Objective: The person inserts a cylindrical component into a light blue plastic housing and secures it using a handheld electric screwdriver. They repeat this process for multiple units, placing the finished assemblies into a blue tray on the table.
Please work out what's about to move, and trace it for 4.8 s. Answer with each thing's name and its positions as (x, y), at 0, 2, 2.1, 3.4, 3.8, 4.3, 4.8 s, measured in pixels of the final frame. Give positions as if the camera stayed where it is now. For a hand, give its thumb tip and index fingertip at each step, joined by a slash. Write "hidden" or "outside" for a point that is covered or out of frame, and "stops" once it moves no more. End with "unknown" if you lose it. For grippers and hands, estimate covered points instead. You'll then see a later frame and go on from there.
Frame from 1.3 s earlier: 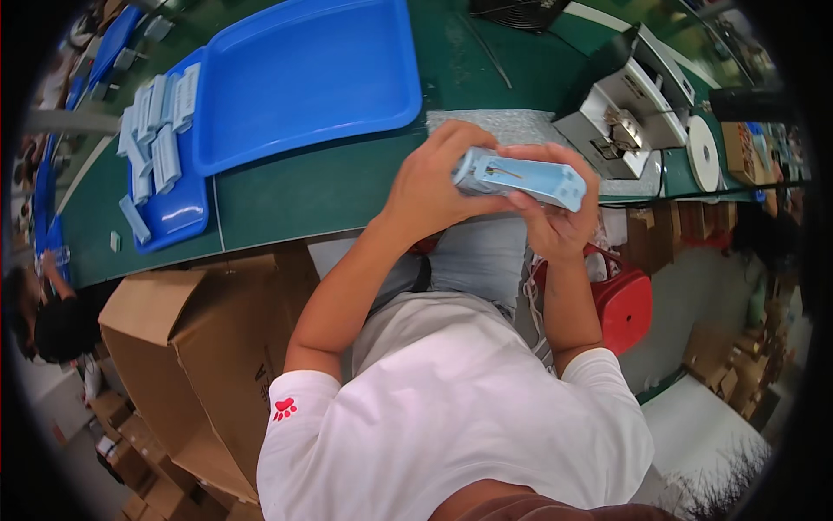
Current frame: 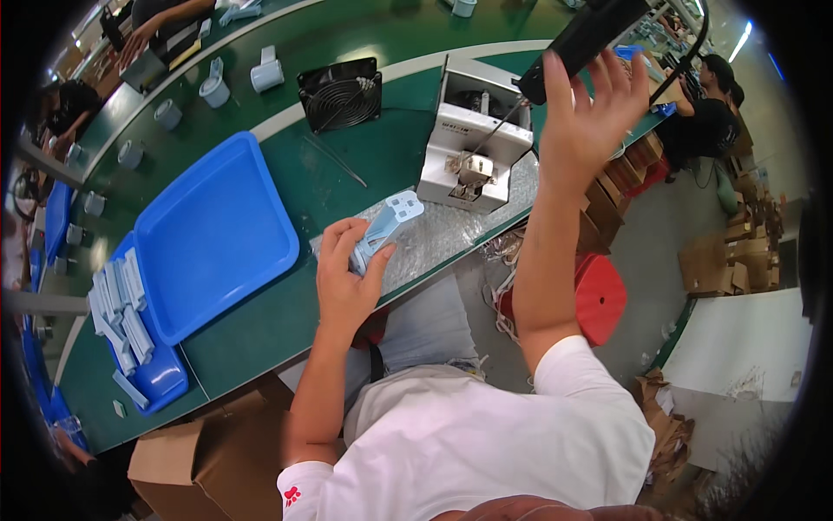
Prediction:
black electric screwdriver: (586, 39) (521, 148) (537, 149) (443, 124) (488, 119) (488, 138) (524, 116)
light blue housing and cylinder assembly: (385, 228) (391, 215) (392, 213) (407, 217) (407, 220) (398, 225) (394, 219)
left hand: (385, 250)/(371, 230) (404, 240)/(387, 220) (402, 240)/(385, 220) (408, 242)/(392, 224) (409, 244)/(393, 224) (403, 243)/(387, 224) (394, 240)/(383, 223)
right hand: (545, 58)/(628, 54) (681, 64)/outside (685, 57)/outside (608, 18)/(479, 38) (624, 64)/outside (680, 118)/(584, 8) (587, 3)/outside

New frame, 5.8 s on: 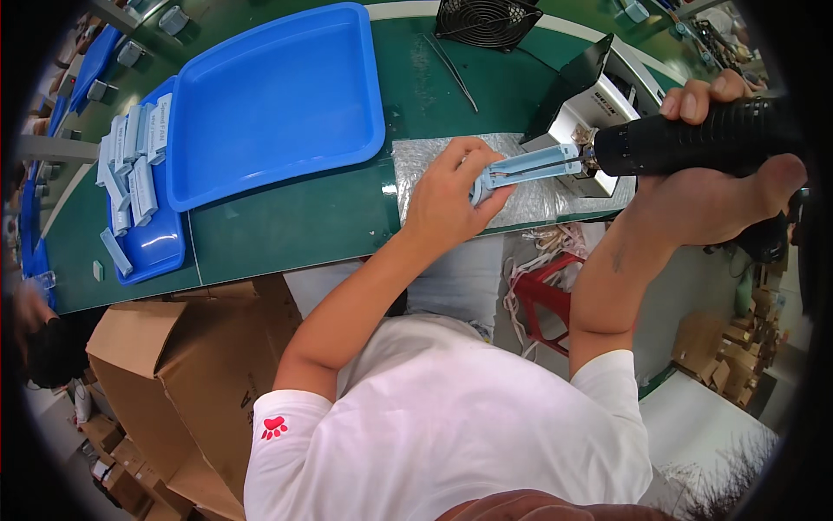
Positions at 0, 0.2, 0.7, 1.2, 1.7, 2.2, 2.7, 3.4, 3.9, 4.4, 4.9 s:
black electric screwdriver: (696, 138) (697, 134) (695, 136) (707, 115) (739, 106) (753, 105) stops
light blue housing and cylinder assembly: (525, 171) (523, 170) (526, 171) (522, 163) outside outside stops
light blue cylindrical component: hidden hidden hidden hidden outside outside outside (187, 277) (215, 261) (379, 274) (412, 240)
light blue cylindrical component: hidden hidden hidden outside outside outside outside (275, 83) stops
light blue plastic housing: hidden hidden hidden hidden hidden hidden (132, 133) (126, 165) (259, 129) (435, 158) (473, 210)
left hand: (505, 189)/(498, 162) (505, 189)/(498, 163) (504, 189)/(498, 163) (498, 197)/(494, 161) (258, 11)/(231, 0) outside outside (192, 269)/(185, 253) (217, 243)/(216, 231) (382, 241)/(397, 234) (453, 261)/(425, 200)

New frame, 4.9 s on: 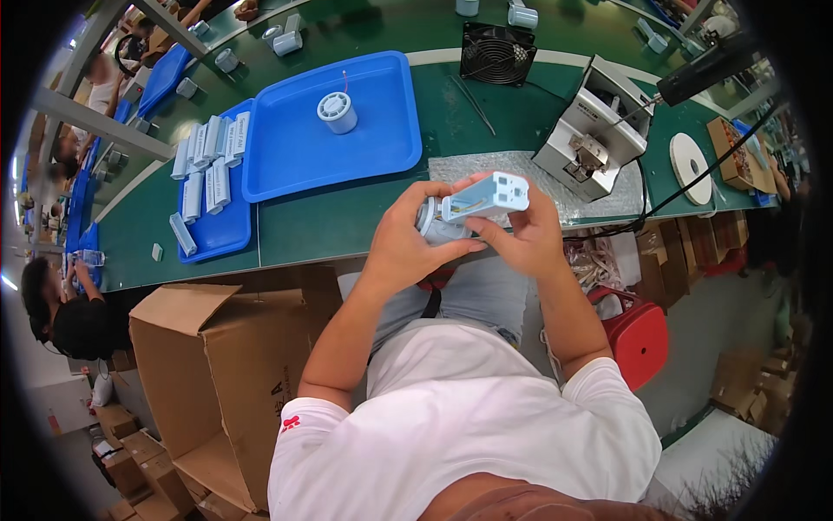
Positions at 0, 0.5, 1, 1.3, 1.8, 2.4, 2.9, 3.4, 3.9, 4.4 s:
black electric screwdriver: (707, 68) (707, 68) (707, 68) (707, 68) (674, 88) (684, 96) (675, 121) (635, 74) (629, 77) (649, 98)
light blue cylindrical component: (439, 221) (439, 210) (439, 212) (456, 196) (488, 185) (494, 185) (500, 191) (501, 191) stops
light blue plastic housing: (484, 197) (478, 191) (472, 204) (495, 190) (518, 166) (525, 159) (538, 166) stops
left hand: (473, 244)/(450, 196) (472, 228)/(449, 190) (471, 226)/(449, 187) (483, 213)/(472, 169) (511, 187)/(502, 163) (516, 183)/(508, 162) (523, 187)/(514, 166) unknown
right hand: (470, 224)/(473, 175) (463, 218)/(470, 177) (455, 224)/(461, 183) (482, 210)/(485, 173) (711, 54)/(729, 60) (752, 74)/(720, 51) (763, 147)/(694, 49) (722, 66)/(641, 43) (711, 61)/(638, 42) (727, 131)/(665, 46)

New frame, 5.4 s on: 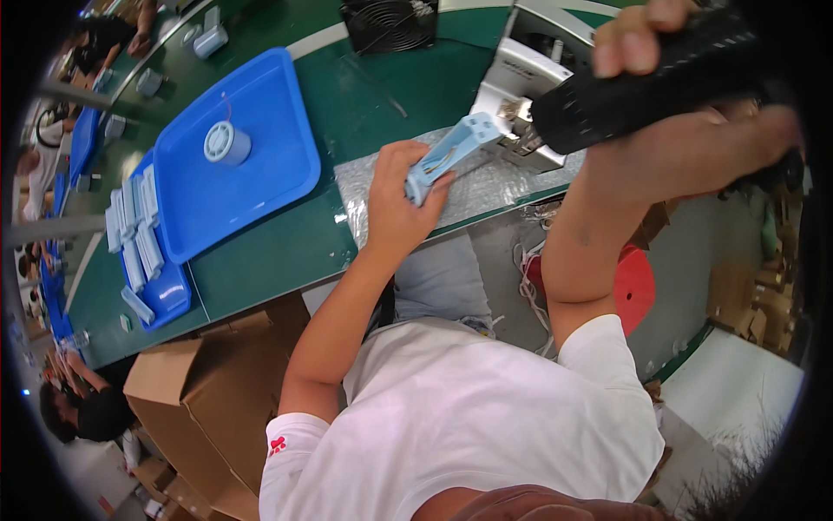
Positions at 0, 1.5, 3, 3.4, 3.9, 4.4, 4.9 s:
black electric screwdriver: (644, 85) (632, 27) (588, 24) (588, 51) (674, 67) (638, 37) (619, 47)

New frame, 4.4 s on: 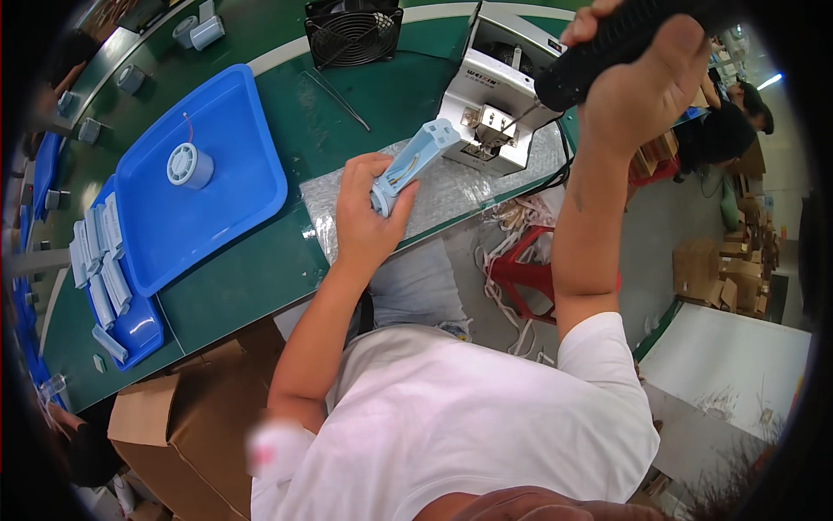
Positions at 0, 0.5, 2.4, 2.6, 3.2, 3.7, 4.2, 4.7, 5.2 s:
black electric screwdriver: (612, 46) (600, 56) (678, 26) (680, 29) (666, 27) stops
light blue cylindrical component: (383, 199) (395, 198) outside (231, 12) stops
light blue plastic housing: (419, 155) (430, 156) outside outside stops
light blue cylindrical component: (186, 31) hidden hidden (193, 35) (99, 202) (232, 435) (196, 452) (208, 420) (296, 371)
light blue plastic housing: hidden hidden (106, 281) (106, 281) (106, 281) (118, 282) (110, 295) (297, 221) (345, 252)
left hand: (413, 187)/(394, 168) (425, 186)/(405, 167) outside (224, 11)/(203, 10) (84, 213)/(103, 175) (316, 333)/(330, 324) (272, 342)/(278, 325) (273, 291)/(284, 288) (318, 261)/(313, 251)
right hand: (709, 39)/outside (753, 118)/outside (651, 50)/(674, 26) (643, 62)/(670, 44) (259, 142)/(240, 122) (128, 269)/(122, 275) (125, 284)/(111, 292) (319, 172)/(306, 157) (363, 217)/(373, 157)

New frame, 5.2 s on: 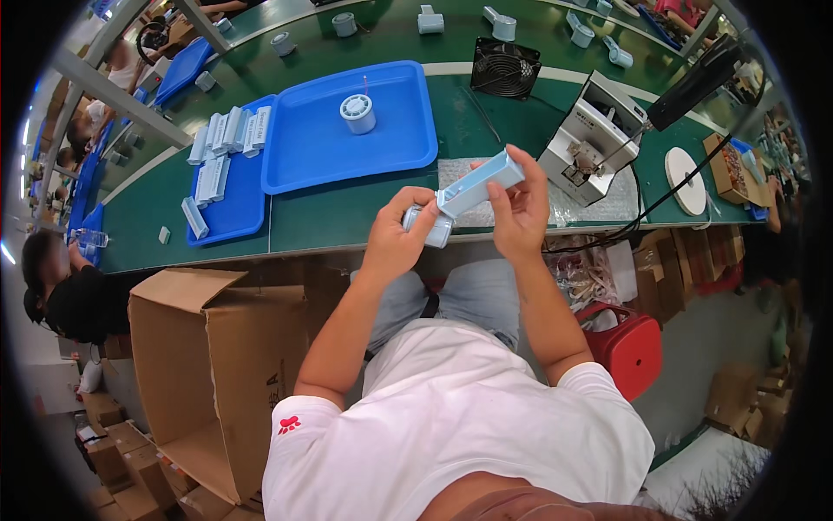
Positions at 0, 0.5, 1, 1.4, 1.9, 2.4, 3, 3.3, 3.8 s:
black electric screwdriver: (694, 83) (694, 83) (694, 83) (694, 83) (661, 109) (640, 109) (585, 82) (584, 81) (591, 90)
light blue cylindrical component: (428, 225) (445, 215) (451, 206) (475, 194) (479, 183) (481, 185) (488, 186) stops
light blue plastic housing: (479, 184) (475, 191) (470, 170) (507, 168) (521, 162) (520, 158) (524, 160) stops
left hand: (440, 209)/(436, 205) (476, 234)/(454, 202) (479, 221)/(462, 190) (499, 207)/(491, 171) (505, 191)/(495, 169) (507, 191)/(495, 171) (512, 191)/(500, 171) stops
right hand: (489, 182)/(507, 145) (470, 216)/(483, 165) (475, 203)/(487, 152) (503, 191)/(520, 156) (720, 45)/(718, 44) (715, 77)/(675, 49) (689, 66)/(607, 49) (685, 61)/(609, 48) (689, 82)/(608, 53)

